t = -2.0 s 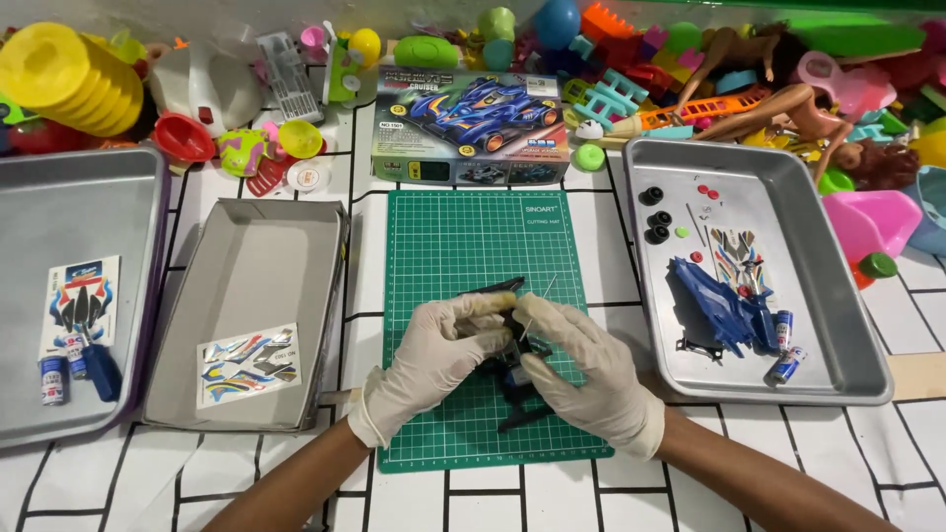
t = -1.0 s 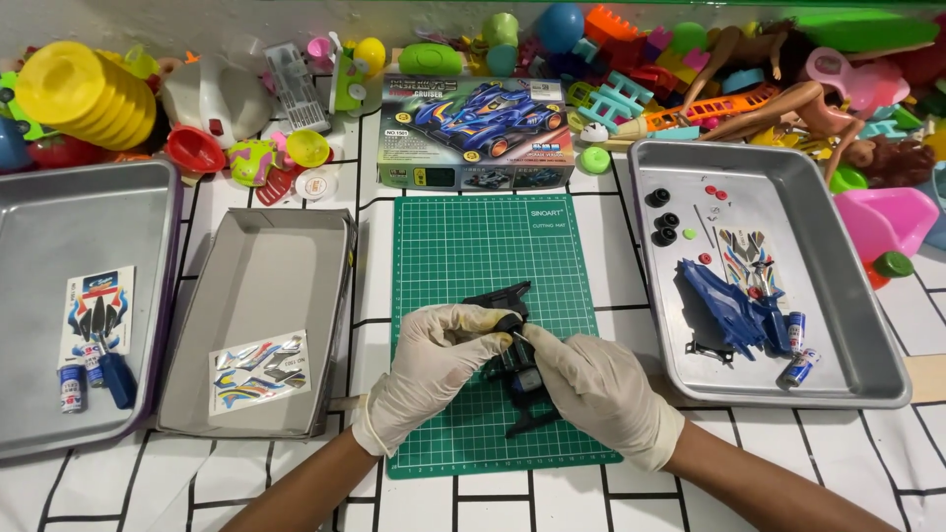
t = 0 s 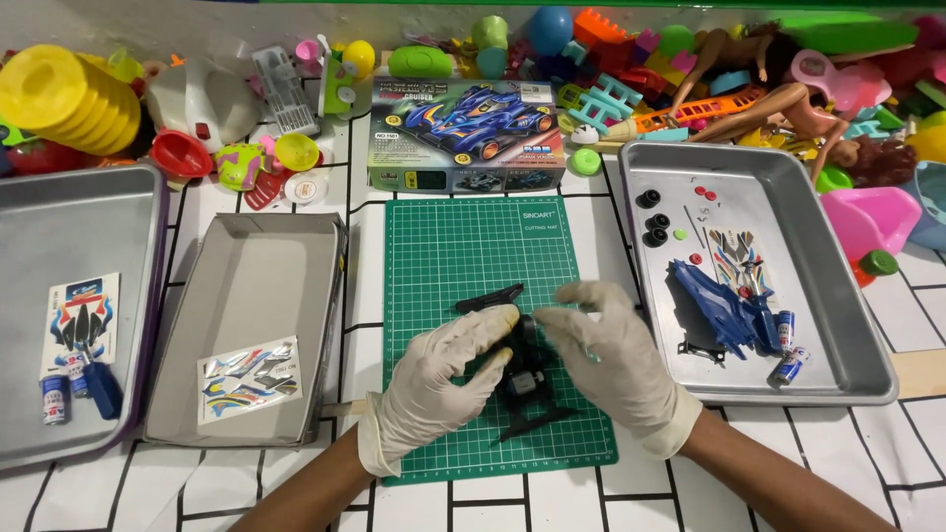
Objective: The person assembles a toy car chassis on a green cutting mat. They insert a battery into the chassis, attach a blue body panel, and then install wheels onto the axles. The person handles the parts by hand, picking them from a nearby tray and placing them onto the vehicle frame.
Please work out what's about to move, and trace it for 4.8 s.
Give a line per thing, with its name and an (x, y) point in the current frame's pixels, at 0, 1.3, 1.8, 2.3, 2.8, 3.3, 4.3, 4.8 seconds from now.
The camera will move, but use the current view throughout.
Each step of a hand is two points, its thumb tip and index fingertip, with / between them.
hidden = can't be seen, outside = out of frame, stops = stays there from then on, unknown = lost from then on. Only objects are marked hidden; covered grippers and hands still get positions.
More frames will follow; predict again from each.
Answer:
black toy car chassis: (516, 366) (483, 324) (489, 334) stops
black toy wheel: (526, 324) (547, 400) (538, 387) (530, 370) (537, 373) stops
thin metal axle: hidden (533, 360) (529, 348) (526, 337) (530, 348) stops
left hand: (506, 355)/(513, 320) (515, 370)/(463, 308) (519, 377)/(467, 314) (520, 375)/(470, 308) (521, 365)/(479, 304) (518, 380)/(488, 306) (508, 375)/(481, 307) (510, 371)/(483, 308)
right hand: (554, 323)/(541, 310) (552, 416)/(541, 383) (541, 398)/(538, 367) (543, 376)/(533, 349) (679, 238)/(670, 228) (667, 225)/(662, 208) (519, 310)/(512, 302) (548, 341)/(539, 332)

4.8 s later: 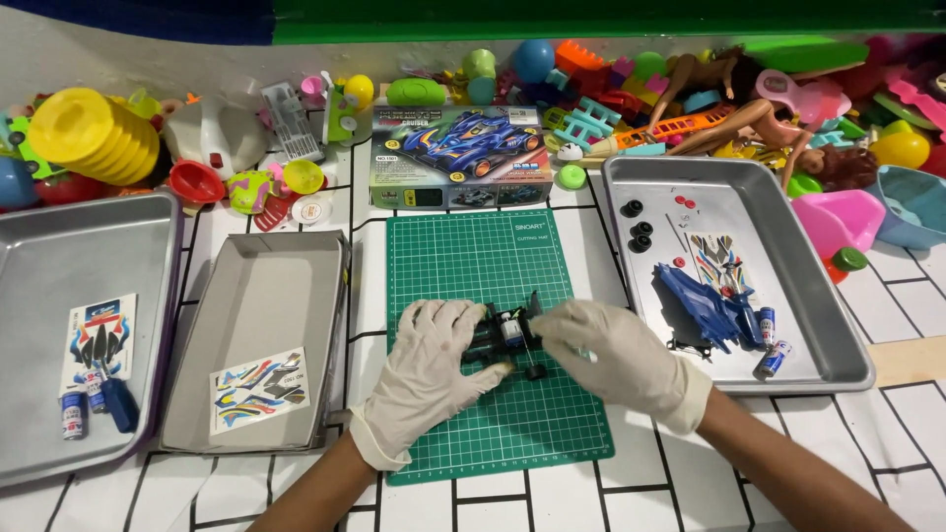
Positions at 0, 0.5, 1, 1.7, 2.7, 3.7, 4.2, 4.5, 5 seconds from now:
black toy car chassis: (485, 337) (489, 344) (485, 344) (487, 348) (510, 330) (510, 341) (507, 336) (502, 328) (516, 320)
black toy wheel: (535, 371) (537, 370) (539, 369) (541, 368) (544, 357) (537, 360) (544, 352) stops
left hand: (508, 369)/(481, 312) (525, 307)/(517, 309) (514, 306)/(517, 314) (513, 308)/(512, 317) (525, 380)/(522, 302) (525, 388)/(521, 314) (530, 397)/(494, 298) (527, 366)/(481, 307) (529, 359)/(520, 269)
right hand: (543, 340)/(534, 333) (541, 379)/(529, 356) (541, 372)/(532, 355) (545, 370)/(534, 350) (546, 363)/(543, 349) (534, 378)/(549, 293) (535, 370)/(550, 286) (649, 234)/(648, 220) (626, 236)/(633, 221)

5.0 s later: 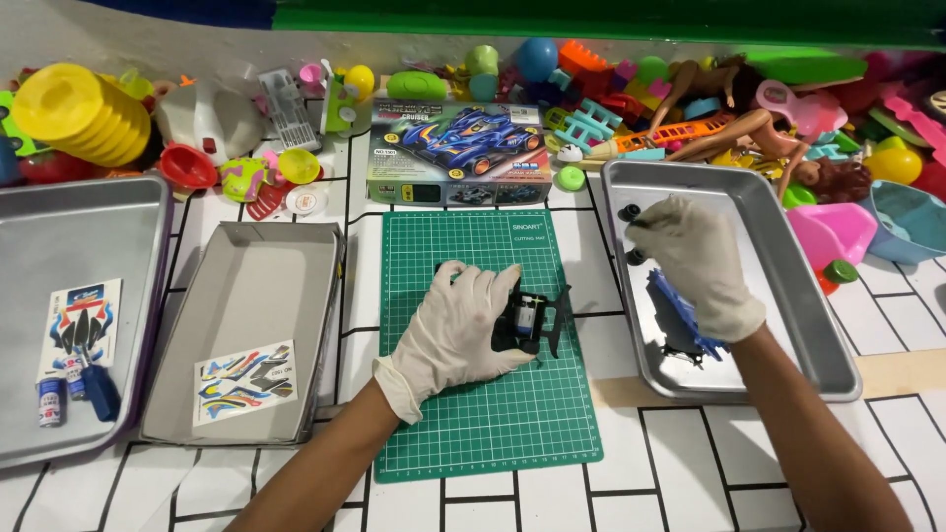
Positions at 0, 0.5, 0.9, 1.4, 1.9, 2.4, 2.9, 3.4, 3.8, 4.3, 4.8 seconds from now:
black toy car chassis: (511, 319) (524, 337) (524, 337) (524, 339) (522, 340) (523, 329) (532, 330) (521, 327) (497, 323) stops
black toy wheel: (528, 347) (528, 347) (528, 347) (528, 347) (528, 347) (541, 354) (549, 352) (540, 352) (531, 351) stops
black toy wheel: (640, 225) (559, 297) (556, 302) (553, 298) (550, 304) (544, 293) (549, 293) (526, 295) stops
left hand: (523, 359)/(517, 269) (537, 376)/(544, 284) (532, 376)/(544, 282) (531, 377)/(544, 283) (531, 377)/(539, 285) (514, 375)/(523, 281) (520, 370)/(532, 275) (513, 369)/(512, 282) (513, 376)/(485, 273) (524, 349)/(488, 268) (524, 331)/(510, 287)
right hand: (624, 238)/(631, 224) (550, 307)/(556, 293) (553, 311)/(555, 295) (548, 312)/(549, 295) (549, 316)/(546, 297) (530, 363)/(533, 275) (533, 367)/(535, 279) (537, 380)/(537, 257) (673, 235)/(679, 235) (645, 239)/(646, 232) (626, 250)/(618, 235)

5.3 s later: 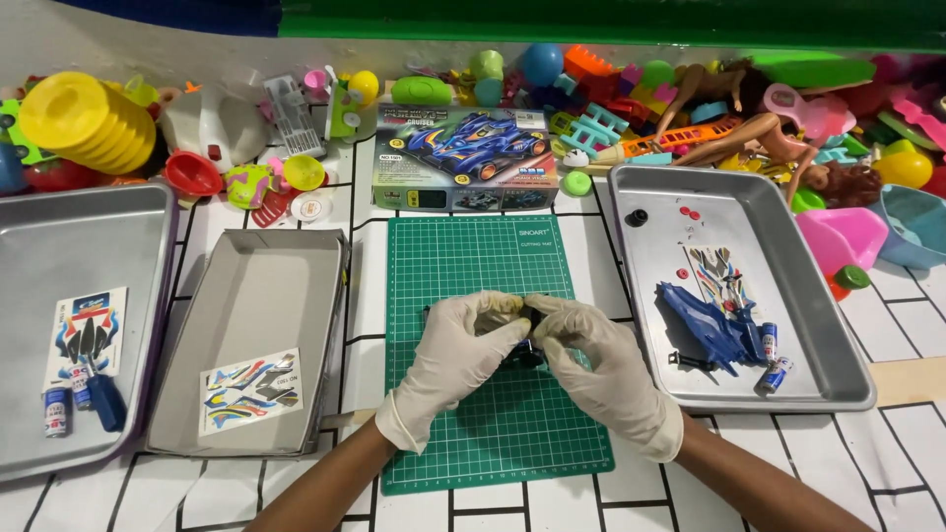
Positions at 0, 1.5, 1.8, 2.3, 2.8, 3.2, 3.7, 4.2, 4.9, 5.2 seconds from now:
black toy car chassis: (510, 352) (510, 352) (510, 352) (510, 352) (487, 336) (501, 329) (503, 326) (504, 322) (505, 309) (516, 316)
black toy wheel: (529, 315) (531, 317) (535, 320) (541, 325) (579, 305) hidden hidden hidden (586, 315) (588, 313)
thin metal axle: hidden hidden (545, 322) (531, 336) (516, 351) (504, 363) (504, 375) (503, 366) (568, 318) (560, 315)
left hand: (535, 323)/(529, 305) (532, 329)/(532, 307) (531, 329)/(536, 325) (545, 342)/(529, 297) (442, 389)/(438, 314) (474, 369)/(467, 306) (480, 369)/(468, 310) (490, 372)/(463, 318) (510, 331)/(504, 298) (512, 327)/(513, 304)
right hand: (546, 335)/(542, 336) (570, 333)/(554, 315) (564, 335)/(551, 325) (532, 347)/(536, 301) (562, 322)/(563, 284) (526, 407)/(518, 389) (521, 410)/(511, 395) (530, 404)/(510, 389) (595, 325)/(583, 297) (602, 320)/(591, 296)

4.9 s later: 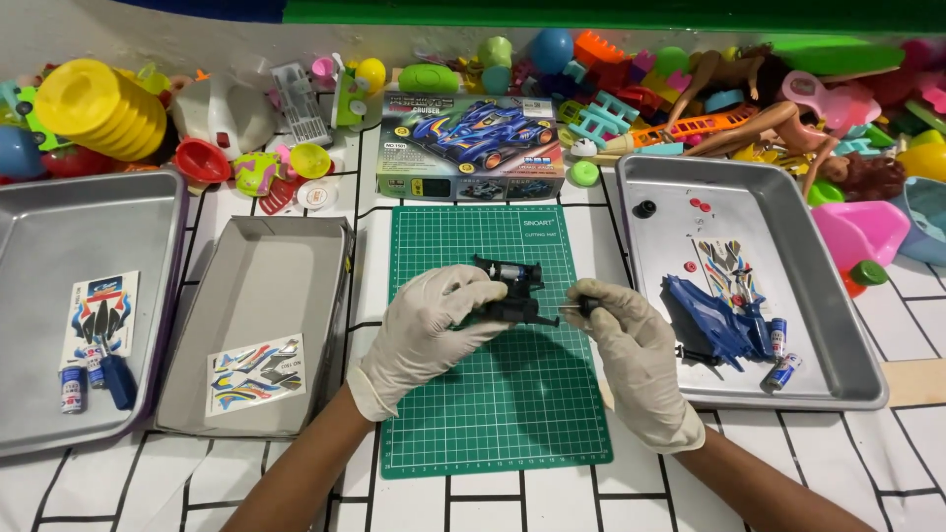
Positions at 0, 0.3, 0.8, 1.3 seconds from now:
black toy car chassis: (503, 296) (512, 303) (529, 319) (530, 332)
left hand: (510, 319)/(505, 286) (512, 315)/(513, 291) (527, 335)/(525, 311) (538, 353)/(532, 331)
right hand: (596, 315)/(585, 286) (603, 309)/(593, 286) (586, 333)/(582, 299) (592, 322)/(574, 300)

